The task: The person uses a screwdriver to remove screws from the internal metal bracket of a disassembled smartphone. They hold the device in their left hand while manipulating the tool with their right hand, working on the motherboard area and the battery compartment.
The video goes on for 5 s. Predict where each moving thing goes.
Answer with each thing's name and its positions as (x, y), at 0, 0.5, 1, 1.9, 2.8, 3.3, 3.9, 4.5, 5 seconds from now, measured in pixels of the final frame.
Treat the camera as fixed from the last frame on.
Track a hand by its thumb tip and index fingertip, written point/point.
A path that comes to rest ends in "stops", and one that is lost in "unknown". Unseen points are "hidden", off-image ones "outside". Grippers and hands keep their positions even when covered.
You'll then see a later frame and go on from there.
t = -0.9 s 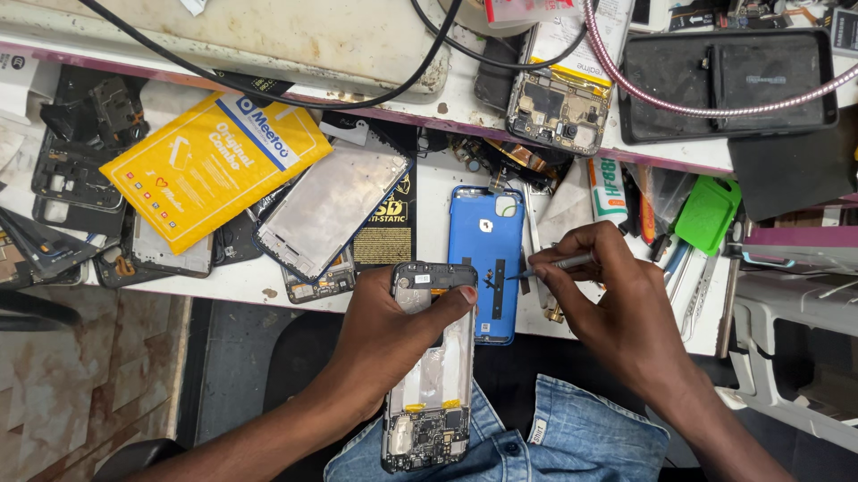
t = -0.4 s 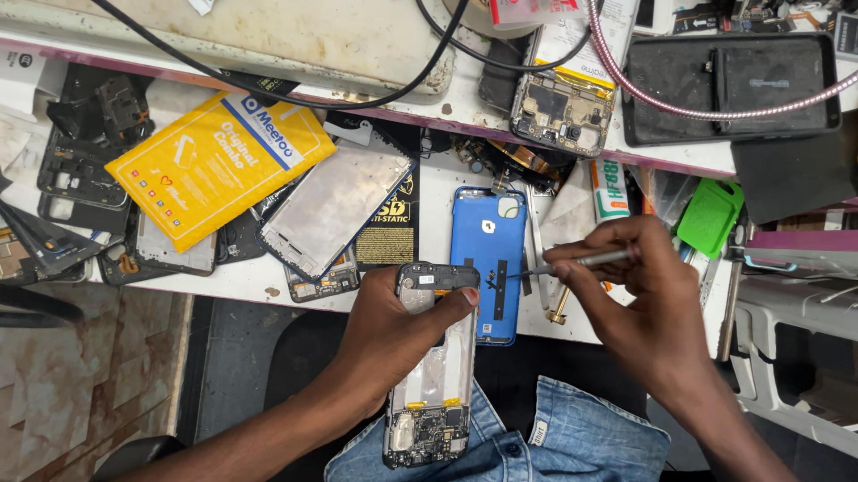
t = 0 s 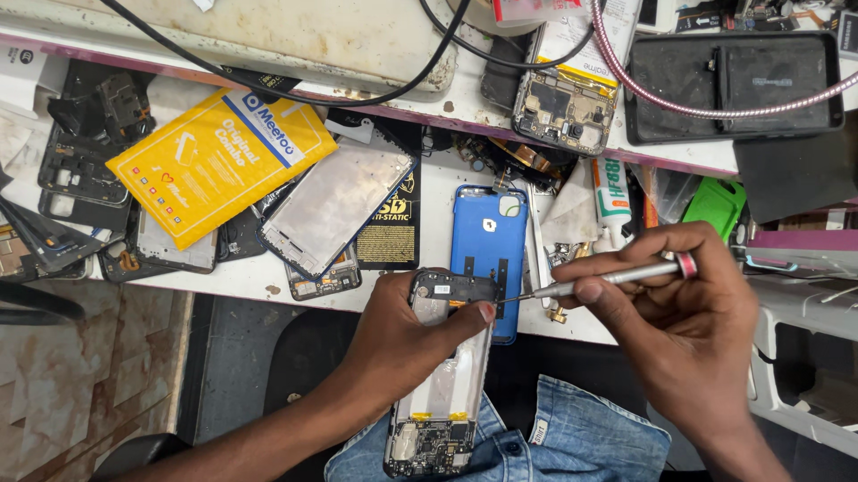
silver precision screwdriver with red ring: (598, 280) (578, 287) (577, 288) (576, 288) (568, 307) (555, 317) (556, 317) (598, 272) (556, 274)
right hand: (596, 279)/(628, 255) (573, 291)/(603, 261) (569, 292)/(598, 263) (570, 294)/(600, 262) (557, 314)/(588, 285) (525, 325)/(548, 278) (523, 326)/(549, 272) (575, 275)/(610, 262) (548, 281)/(565, 266)

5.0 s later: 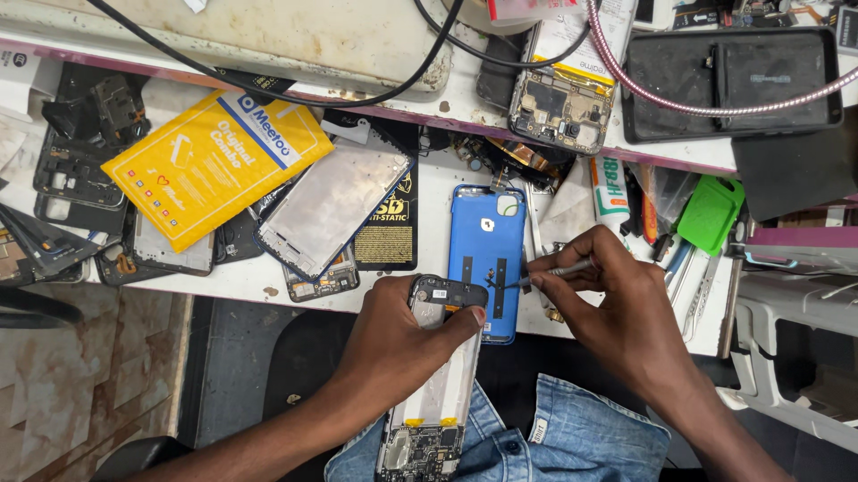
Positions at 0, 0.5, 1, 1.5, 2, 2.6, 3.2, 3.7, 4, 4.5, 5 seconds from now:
silver precision screwdriver with red ring: (554, 273) (553, 272) (602, 287) (593, 288) (591, 285) (591, 284) (590, 280) (582, 282) (567, 308) (558, 321) (562, 310)
left hand: (479, 317)/(479, 312) (481, 318)/(479, 315) (490, 327)/(481, 327) (498, 338)/(486, 337) (498, 338)/(482, 340) (499, 337)/(482, 339) (497, 334)/(481, 337) (498, 330)/(487, 326) (491, 326)/(491, 320) (486, 327)/(487, 321) (484, 327)/(484, 316)
right hand: (546, 281)/(563, 265) (553, 277)/(570, 262) (596, 291)/(633, 269) (586, 290)/(618, 267) (581, 291)/(612, 266) (583, 290)/(614, 262) (582, 286)/(613, 257) (577, 284)/(614, 261) (543, 319)/(587, 297) (526, 329)/(555, 296) (530, 341)/(559, 285)

